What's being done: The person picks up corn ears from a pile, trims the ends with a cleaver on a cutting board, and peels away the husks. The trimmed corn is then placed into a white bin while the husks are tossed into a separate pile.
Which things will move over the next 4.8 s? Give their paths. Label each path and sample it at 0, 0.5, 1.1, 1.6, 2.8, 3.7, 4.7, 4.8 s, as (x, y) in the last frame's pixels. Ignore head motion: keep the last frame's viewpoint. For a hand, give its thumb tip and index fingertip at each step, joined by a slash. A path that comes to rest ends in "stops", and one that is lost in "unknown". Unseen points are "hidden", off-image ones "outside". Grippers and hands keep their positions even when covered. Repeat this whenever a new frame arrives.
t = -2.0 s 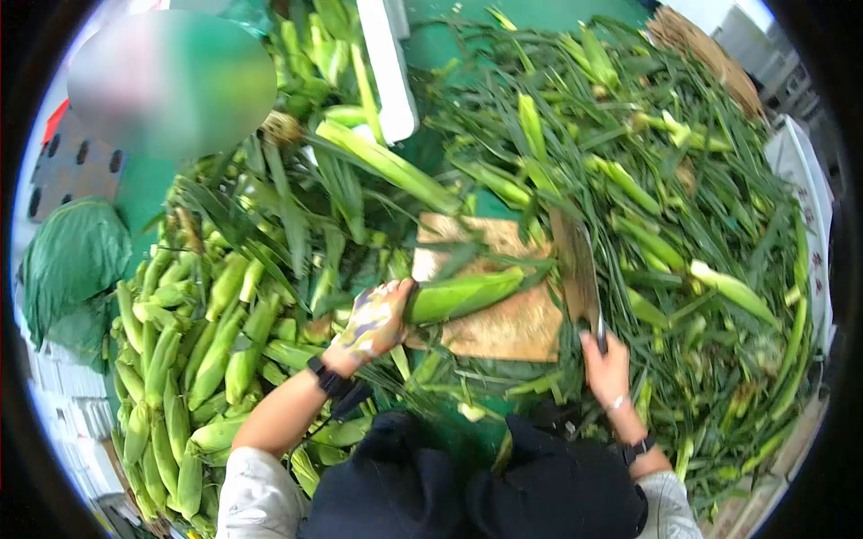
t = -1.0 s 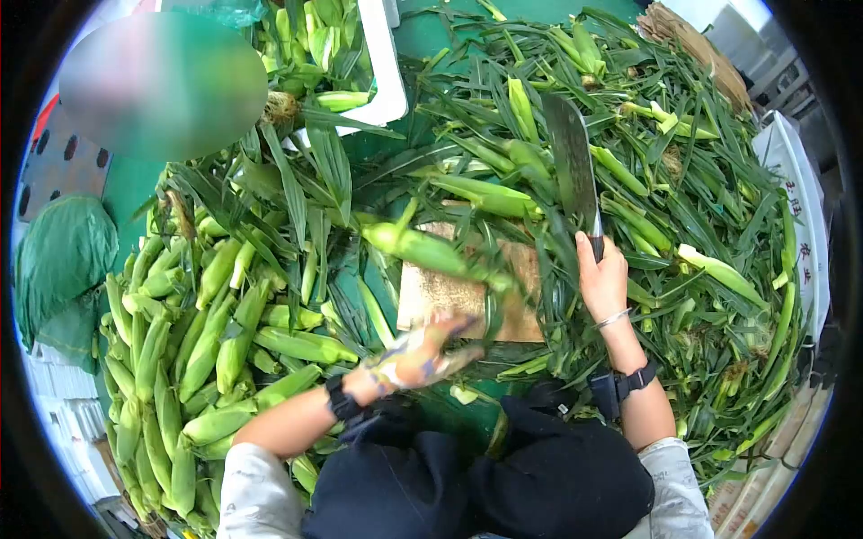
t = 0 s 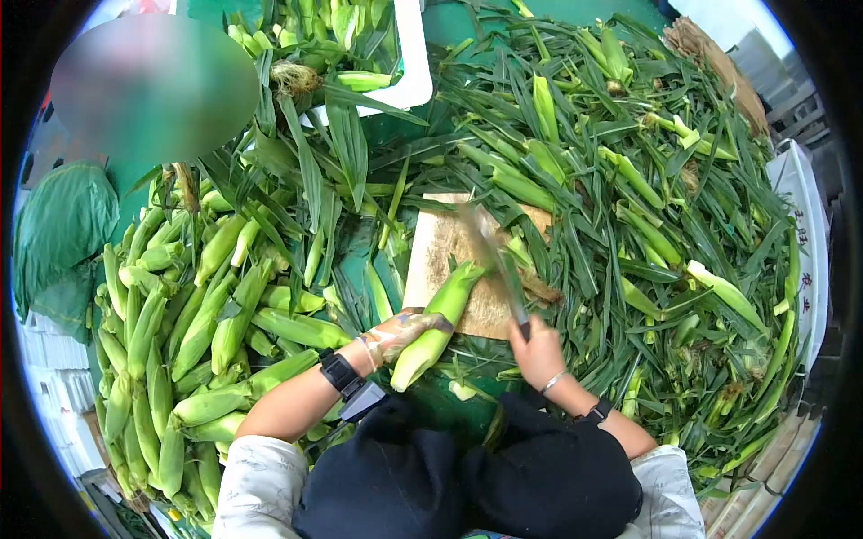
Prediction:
steel cleaver: (496, 263) (598, 221) (565, 256) (569, 234) (517, 218) (537, 277) (596, 246) (592, 250)
green corn ear: (434, 327) (85, 415) hidden hidden hidden hidden hidden hidden
green corn ear: hidden hidden (309, 52) (444, 278) (435, 230) (486, 286) (212, 306) (121, 354)
left hand: (440, 334)/(435, 327) (99, 428)/(76, 422) (299, 78)/(288, 70) (373, 304)/(374, 276) (420, 254)/(411, 221) (473, 325)/(457, 297) (231, 355)/(203, 331) (145, 376)/(118, 375)
right hand: (522, 319)/(532, 326) (610, 282)/(618, 293) (571, 313)/(582, 322) (576, 292)/(586, 306) (546, 306)/(561, 314) (569, 347)/(584, 351) (602, 298)/(612, 312) (606, 298)/(617, 311)

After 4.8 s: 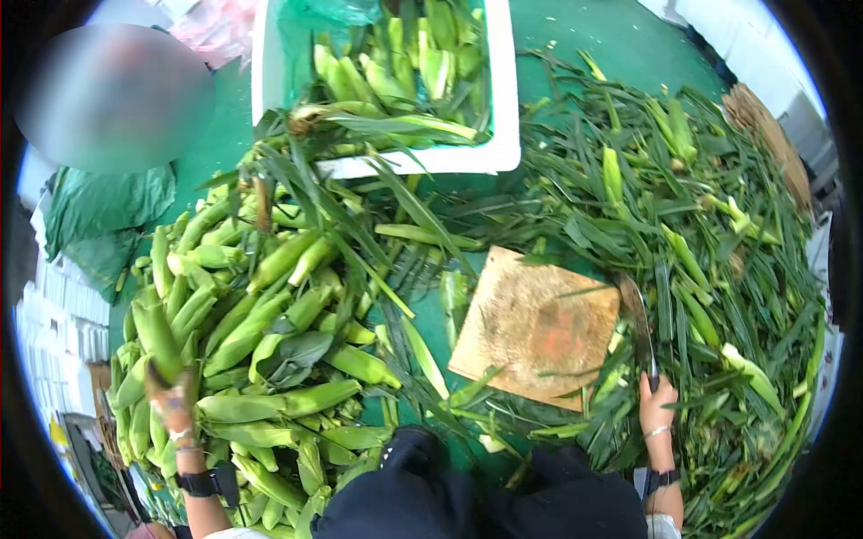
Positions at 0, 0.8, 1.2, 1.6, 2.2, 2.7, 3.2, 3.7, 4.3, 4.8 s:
steel cleaver: (638, 326) (628, 338) (716, 284) (622, 300) (617, 276) (547, 334) (641, 309) (614, 319) (627, 312) (600, 334)
green corn ear: hidden (353, 199) (496, 332) (474, 314) (518, 353) (493, 348) (121, 387) hidden hidden hidden
green corn ear: hidden hidden (404, 130) (404, 130) (404, 130) (404, 130) (404, 130) (401, 132) (528, 383) (518, 339)
left hand: (180, 367)/(149, 358) (315, 266)/(302, 228) (462, 366)/(452, 339) (519, 389)/(520, 345) (526, 359)/(514, 318) (494, 360)/(487, 324) (146, 408)/(118, 377) (354, 151)/(332, 146) (487, 402)/(480, 372) (481, 343)/(461, 368)
right hand: (644, 373)/(651, 387) (629, 379)/(638, 391) (623, 374)/(621, 381) (620, 361)/(623, 381) (612, 369)/(622, 383) (567, 380)/(575, 386) (641, 367)/(643, 386) (609, 375)/(609, 390) (617, 375)/(622, 385) (588, 394)/(591, 404)

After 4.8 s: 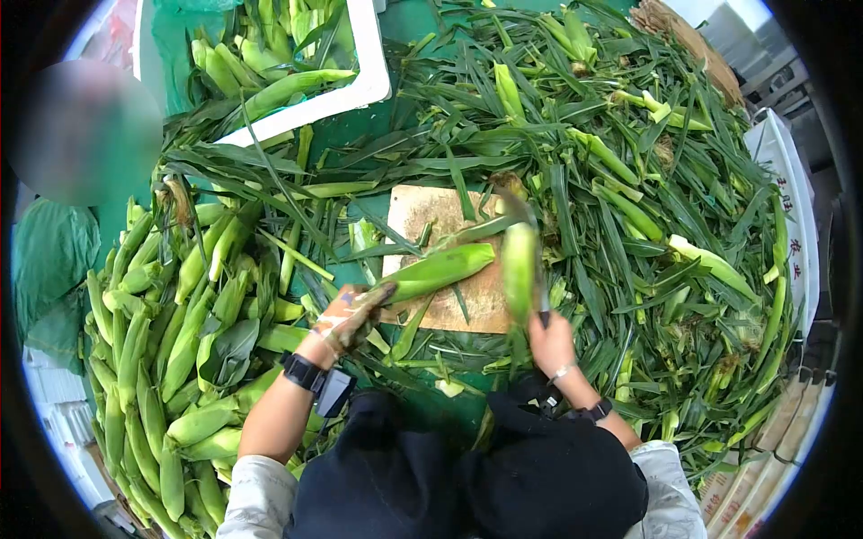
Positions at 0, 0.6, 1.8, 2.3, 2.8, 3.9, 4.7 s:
steel cleaver: (529, 249) (620, 122) (530, 220) (540, 192) (539, 222) (539, 217) (465, 201)
green corn ear: (434, 271) (415, 260) (447, 247) (97, 467) hidden hidden hidden
green corn ear: hidden hidden hidden hidden (173, 146) (370, 250) (411, 282)
left hand: (394, 283)/(382, 316) (389, 289)/(377, 274) (440, 246)/(438, 232) (80, 375)/(55, 353) (169, 180)/(156, 172) (438, 299)/(428, 264) (407, 309)/(385, 287)
right hand: (532, 314)/(540, 324) (549, 254)/(557, 260) (553, 278)/(564, 286) (563, 242)/(576, 247) (563, 271)/(579, 276) (544, 268)/(560, 287) (496, 276)/(514, 278)

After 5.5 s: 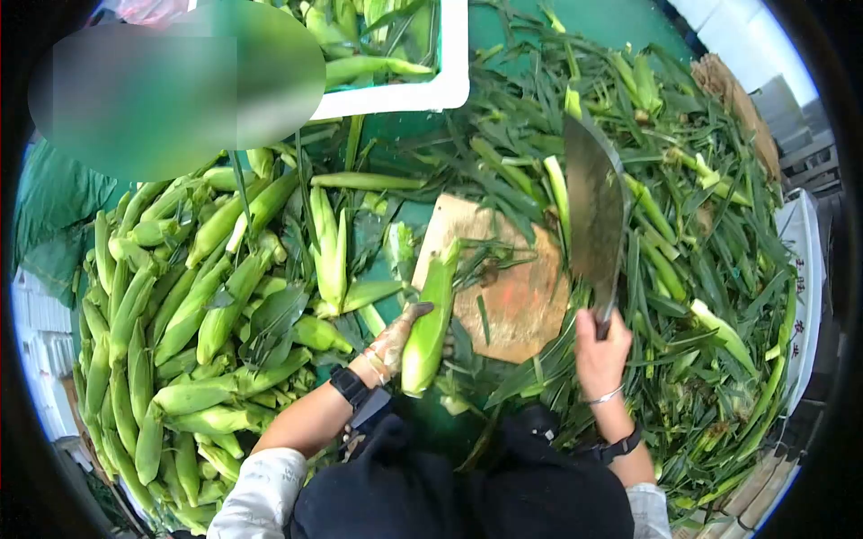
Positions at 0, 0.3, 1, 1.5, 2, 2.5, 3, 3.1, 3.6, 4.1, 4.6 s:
steel cleaver: (596, 209) (490, 259) (619, 232) (564, 286) (571, 269) (578, 253) (524, 260) (472, 216) (640, 222) (595, 231) (521, 240)
wooden cutting board: (492, 278) (492, 278) (492, 278) (492, 278) (492, 278) (492, 278) (433, 274) (402, 259) (461, 271) stops
green corn ear: (429, 321) (426, 335) (67, 413) hidden hidden hidden hidden hidden hidden hidden hidden
green corn ear with loose husk: (329, 253) (329, 253) (329, 253) (332, 229) hidden hidden hidden hidden hidden hidden hidden
green corn ear: (364, 67) (364, 67) (364, 67) (364, 67) (364, 67) (364, 67) (364, 67) (364, 67) (364, 67) (358, 69) (362, 289)
left hand: (434, 306)/(448, 319) (426, 324)/(435, 331) (79, 417)/(61, 417) (352, 260)/(321, 241) unknown
right hand: (582, 309)/(589, 322) (496, 331)/(503, 338) (626, 277)/(632, 281) (579, 345)/(588, 344) unknown

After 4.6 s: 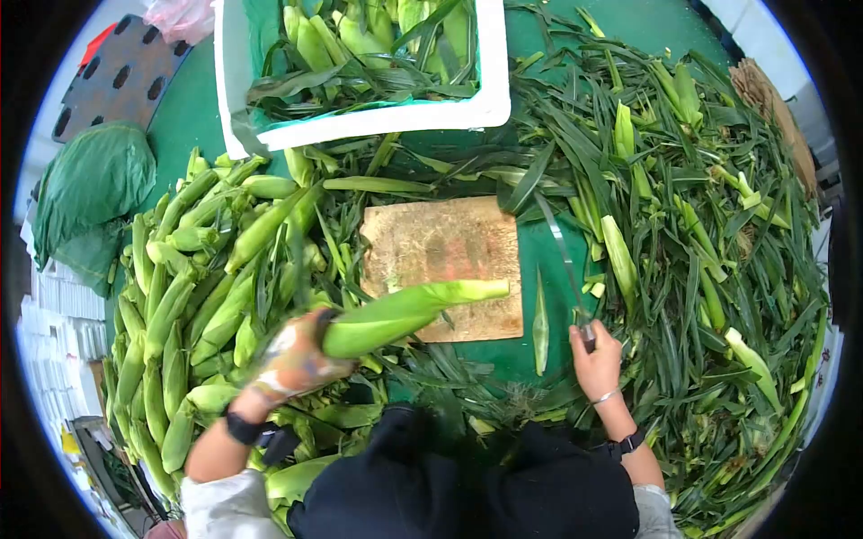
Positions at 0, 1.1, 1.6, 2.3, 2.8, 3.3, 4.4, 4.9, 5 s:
steel cleaver: (561, 263) (564, 286) (722, 174) (542, 263) (592, 192) (658, 260) (587, 347) (550, 275) (574, 283)
green corn ear: (398, 315) (476, 283) (519, 265) (449, 346) (215, 390) (85, 362) hidden hidden hidden
green corn ear: hidden hidden hidden hidden hidden hidden (513, 292) (474, 283) (457, 284)
left hand: (352, 363)/(334, 311) (443, 316)/(441, 290) (481, 281)/(477, 249) (460, 363)/(470, 354) (322, 334)/(341, 322) (146, 235)/(130, 205) (475, 317)/(480, 275) (420, 326)/(415, 300) (420, 338)/(413, 312)
right hand: (576, 326)/(588, 339) (567, 338)/(573, 358) (688, 295)/(684, 311) (520, 337)/(535, 338) (588, 315)/(595, 305) (645, 329)/(654, 340) (589, 401)/(596, 409) (571, 332)/(579, 333) (578, 340)/(586, 345)

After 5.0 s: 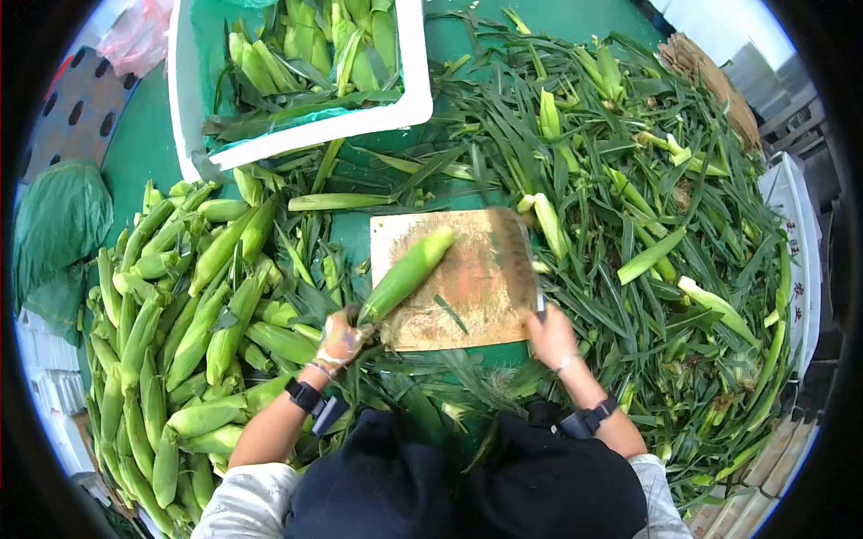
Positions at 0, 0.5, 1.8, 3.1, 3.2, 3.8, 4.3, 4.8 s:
steel cleaver: (516, 259) (700, 148) (555, 260) (556, 253) (563, 236) (471, 257) (490, 251) (475, 264)
green corn ear: (406, 276) (442, 266) hidden hidden hidden hidden hidden hidden
green corn ear: (252, 66) (252, 66) (250, 67) (380, 261) (389, 276) (412, 281) (408, 291) (404, 313)
left hand: (378, 331)/(368, 309) (414, 291)/(410, 267) (267, 87)/(268, 79) (383, 321)/(373, 304) (431, 333)/(420, 306) (395, 316)/(388, 282) (373, 317)/(375, 286) (407, 320)/(400, 289)
right hand: (530, 311)/(539, 316) (596, 258)/(597, 268) (576, 311)/(587, 315) (559, 306)/(569, 315) (569, 291)/(580, 301) (507, 303)/(519, 295) (515, 300)/(530, 300) (490, 319)/(500, 326)

